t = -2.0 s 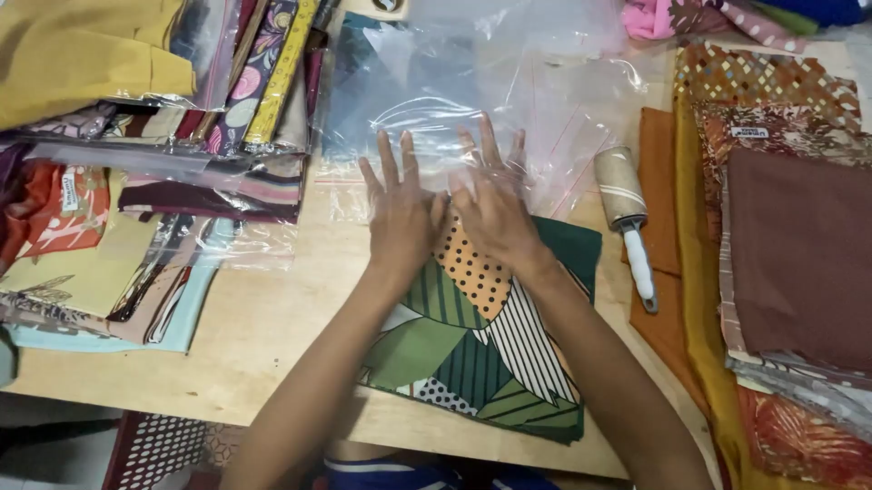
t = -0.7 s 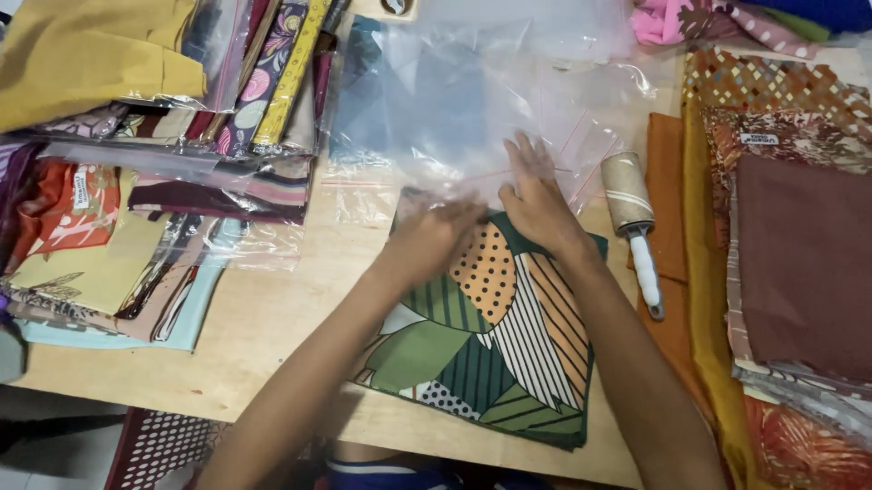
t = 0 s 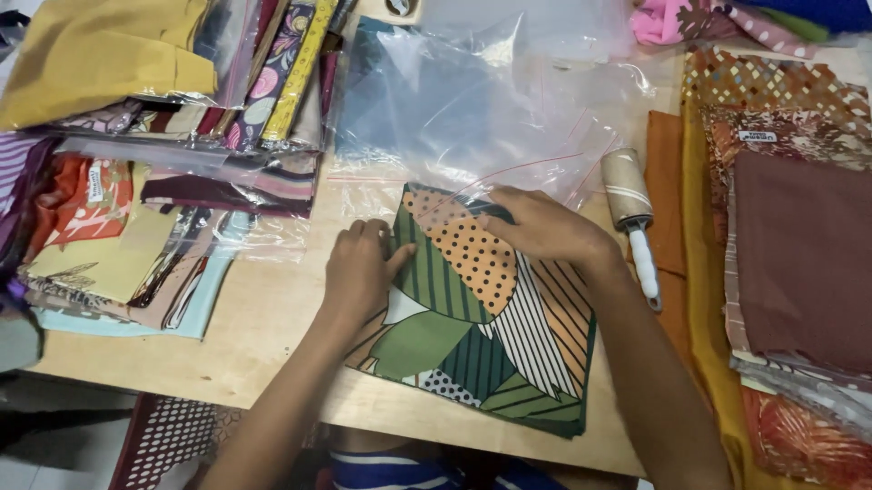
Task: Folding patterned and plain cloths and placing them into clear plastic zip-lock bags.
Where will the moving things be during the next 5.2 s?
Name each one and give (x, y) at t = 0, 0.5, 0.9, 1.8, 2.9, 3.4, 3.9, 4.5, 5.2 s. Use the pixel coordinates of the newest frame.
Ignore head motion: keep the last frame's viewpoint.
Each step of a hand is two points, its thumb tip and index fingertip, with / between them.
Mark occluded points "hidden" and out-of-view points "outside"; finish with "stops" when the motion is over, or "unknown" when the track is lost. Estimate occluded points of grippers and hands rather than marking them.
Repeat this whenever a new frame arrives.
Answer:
green and orange leaf-patterned cloth: (474, 308) (473, 316) (477, 314) (480, 315) (477, 317) (466, 367) (457, 362) (449, 358) (477, 328)
left hand: (415, 249)/(383, 233) (374, 351)/(344, 353) (378, 357)/(352, 357) (371, 356)/(349, 364) (368, 337)/(355, 340) (344, 340)/(334, 340) (347, 348)/(322, 347) (339, 312)/(330, 308) (390, 266)/(370, 259)
right hand: (481, 220)/(485, 199) (529, 241)/(532, 230) (549, 249)/(561, 229) (582, 256)/(589, 253) (592, 267)/(596, 252) (601, 368)/(607, 364) (514, 256)/(525, 231) (466, 225)/(475, 215) (521, 215)/(529, 214)

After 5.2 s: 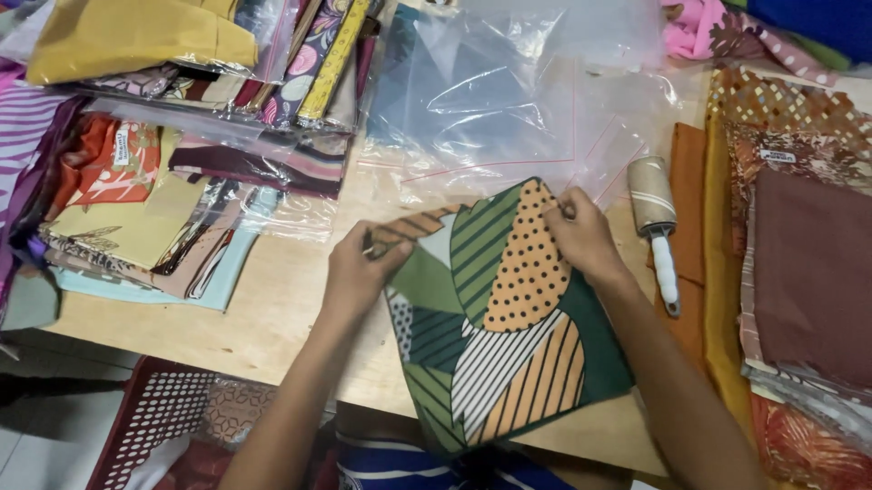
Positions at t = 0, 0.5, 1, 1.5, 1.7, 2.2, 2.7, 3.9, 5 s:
green and orange leaf-patterned cloth: (500, 316) (525, 308) (519, 279) (510, 284) (506, 279) (497, 253) (492, 251) (483, 245) (483, 243)
clear plastic zip-lock bag: (482, 98) (482, 98) (501, 68) (491, 70) (490, 71) (488, 72) (486, 72) (487, 73) (478, 69)
left hand: (417, 249)/(396, 241) (496, 219)/(485, 213) (454, 178)/(439, 153) (442, 179)/(437, 171) (442, 172)/(433, 174) (423, 161)/(420, 163) (433, 160)/(429, 158) (424, 156)/(417, 152) (415, 153)/(406, 139)
right hand: (545, 212)/(551, 212) (544, 198)/(546, 205) (568, 170)/(563, 176) (503, 194)/(487, 197) (487, 196)/(472, 192) (535, 158)/(532, 150) (540, 167)/(538, 147) (538, 165)/(542, 148) (538, 143)/(555, 145)

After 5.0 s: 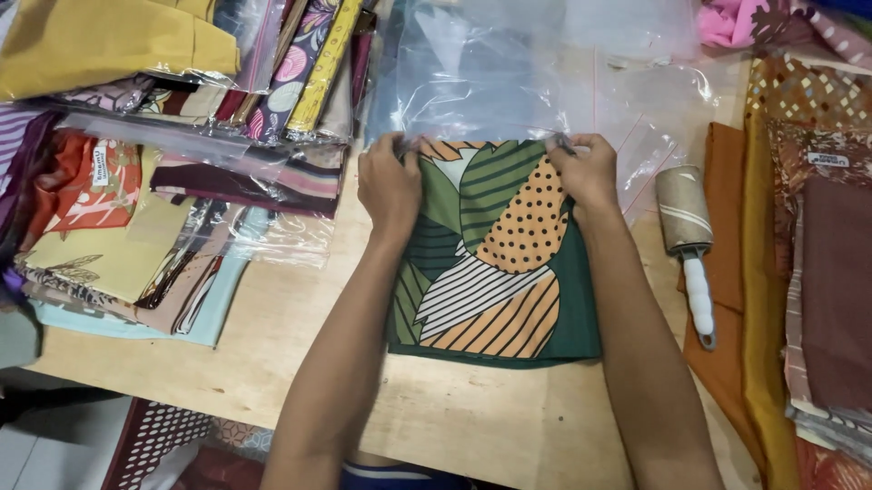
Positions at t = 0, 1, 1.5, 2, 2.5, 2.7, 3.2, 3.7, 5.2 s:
green and orange leaf-patterned cloth: (490, 253) (496, 246) (496, 245) (497, 241) (498, 238) (497, 234) (498, 228) (502, 222) (497, 213)
clear plastic zip-lock bag: (480, 71) (482, 75) (482, 78) (483, 77) (484, 78) (484, 81) (484, 81) (484, 78) (476, 91)
left hand: (414, 157)/(403, 140) (409, 151)/(397, 147) (410, 157)/(394, 143) (417, 156)/(396, 142) (422, 157)/(390, 141) (409, 169)/(386, 142) (426, 170)/(395, 144) (435, 163)/(401, 146) (502, 184)/(510, 160)
right hand: (551, 142)/(570, 142) (565, 146)/(569, 159) (560, 150)/(563, 154) (541, 156)/(549, 152) (541, 154)/(561, 180) (550, 165)/(557, 167) (541, 173)/(549, 174) (540, 160)/(558, 181) (450, 170)/(471, 132)

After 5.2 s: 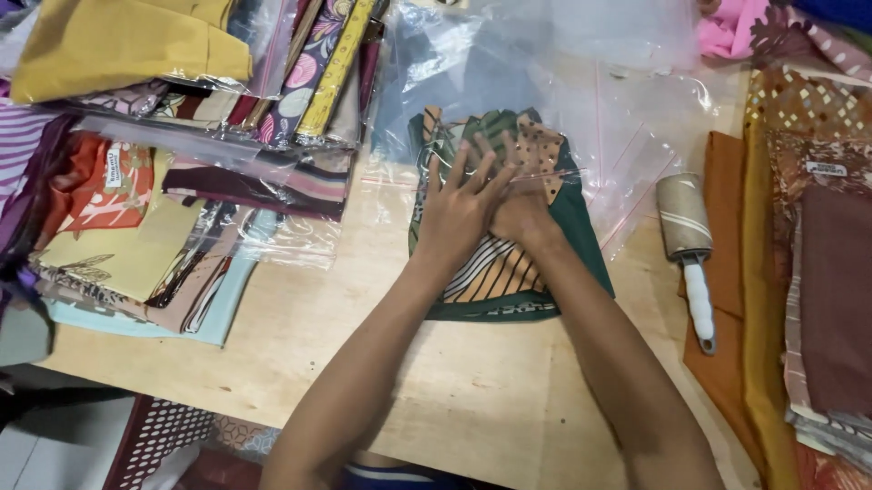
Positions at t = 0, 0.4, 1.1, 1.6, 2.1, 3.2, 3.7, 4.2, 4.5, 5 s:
green and orange leaf-patterned cloth: (504, 218) (501, 200) (497, 200) (503, 200) (498, 185) (544, 240) (533, 264) (535, 264) (538, 266) (528, 265)
clear plastic zip-lock bag: (484, 98) (477, 90) (482, 97) (483, 91) (493, 86) (617, 184) (612, 210) (615, 212) (618, 211) (610, 212)
left hand: (509, 189)/(517, 165) (517, 189)/(519, 159) (528, 178)/(525, 142) (504, 129)/(502, 111) (519, 101)/(528, 79) (648, 233)/(671, 223) (594, 253)/(609, 198) (584, 229)/(571, 184) (604, 222)/(605, 186) (617, 244)/(615, 225)
right hand: (458, 175)/(479, 138) (469, 177)/(462, 135) (543, 159)/(594, 107) (564, 159)/(577, 110) (570, 177)/(553, 145) (586, 324)/(571, 282) (583, 364)/(563, 320) (580, 369)/(561, 323) (572, 368)/(558, 330) (568, 351)/(582, 320)

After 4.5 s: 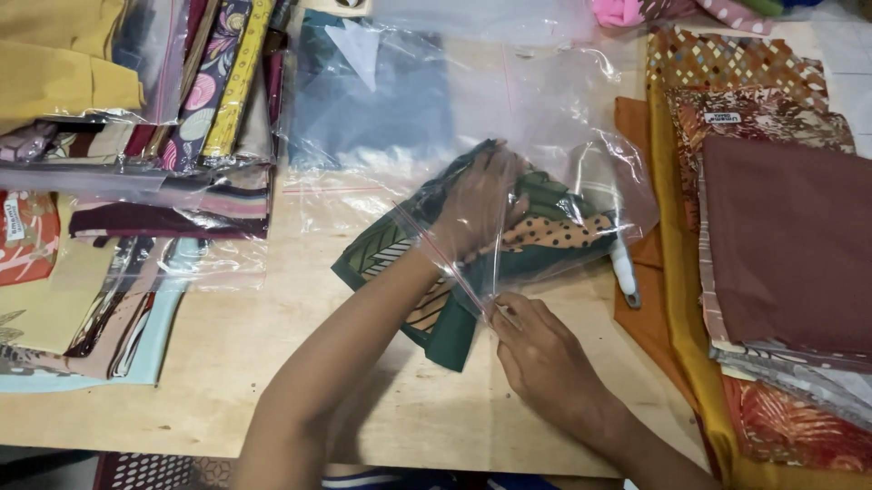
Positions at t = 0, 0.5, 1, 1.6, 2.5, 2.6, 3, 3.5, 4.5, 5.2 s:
green and orange leaf-patterned cloth: (470, 248) (465, 248) (503, 237) (501, 239) (453, 234) (453, 235) (461, 232) (447, 223) (438, 217) (450, 216)
clear plastic zip-lock bag: (531, 184) (529, 186) (550, 201) (533, 197) (468, 190) (467, 191) (469, 191) (457, 187) (453, 189) (461, 207)
left hand: (526, 196)/(522, 161) (544, 216)/(542, 197) (607, 199)/(606, 181) (537, 172)/(538, 154) (416, 259)/(405, 218) (408, 255)/(407, 207) (411, 213)/(423, 160) (405, 203)/(394, 160) (415, 217)/(413, 182) (504, 194)/(506, 153)
right hand: (505, 343)/(488, 309) (503, 327)/(511, 295) (501, 347)/(489, 313) (499, 336)/(494, 315) (513, 306)/(515, 309) (515, 304)/(511, 305) (512, 307)/(506, 316) (500, 317)/(504, 336) (498, 316)/(511, 283) (501, 351)/(468, 315)

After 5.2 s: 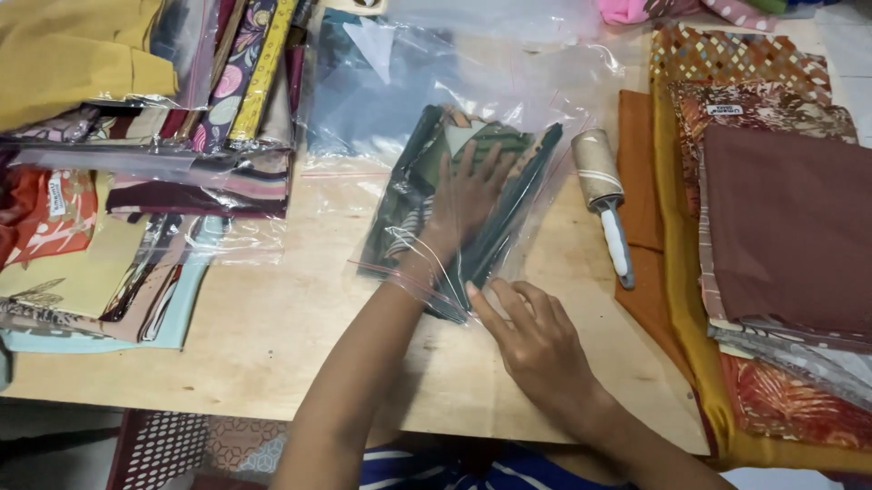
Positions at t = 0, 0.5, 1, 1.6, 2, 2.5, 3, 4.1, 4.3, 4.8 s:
left hand: (508, 189)/(509, 151) (530, 179)/(535, 145) (534, 172)/(527, 137) (524, 204)/(546, 170) (549, 184)/(547, 157) (529, 178)/(565, 138) (537, 183)/(529, 146) (508, 159)/(473, 121) (536, 184)/(522, 145) (500, 152)/(469, 125)
right hand: (504, 325)/(472, 289) (489, 317)/(470, 281) (490, 313)/(479, 283) (488, 312)/(474, 285) (487, 317)/(474, 288) (507, 304)/(499, 277) (516, 300)/(524, 256) (490, 336)/(477, 300) (492, 334)/(479, 300) (497, 335)/(481, 301)

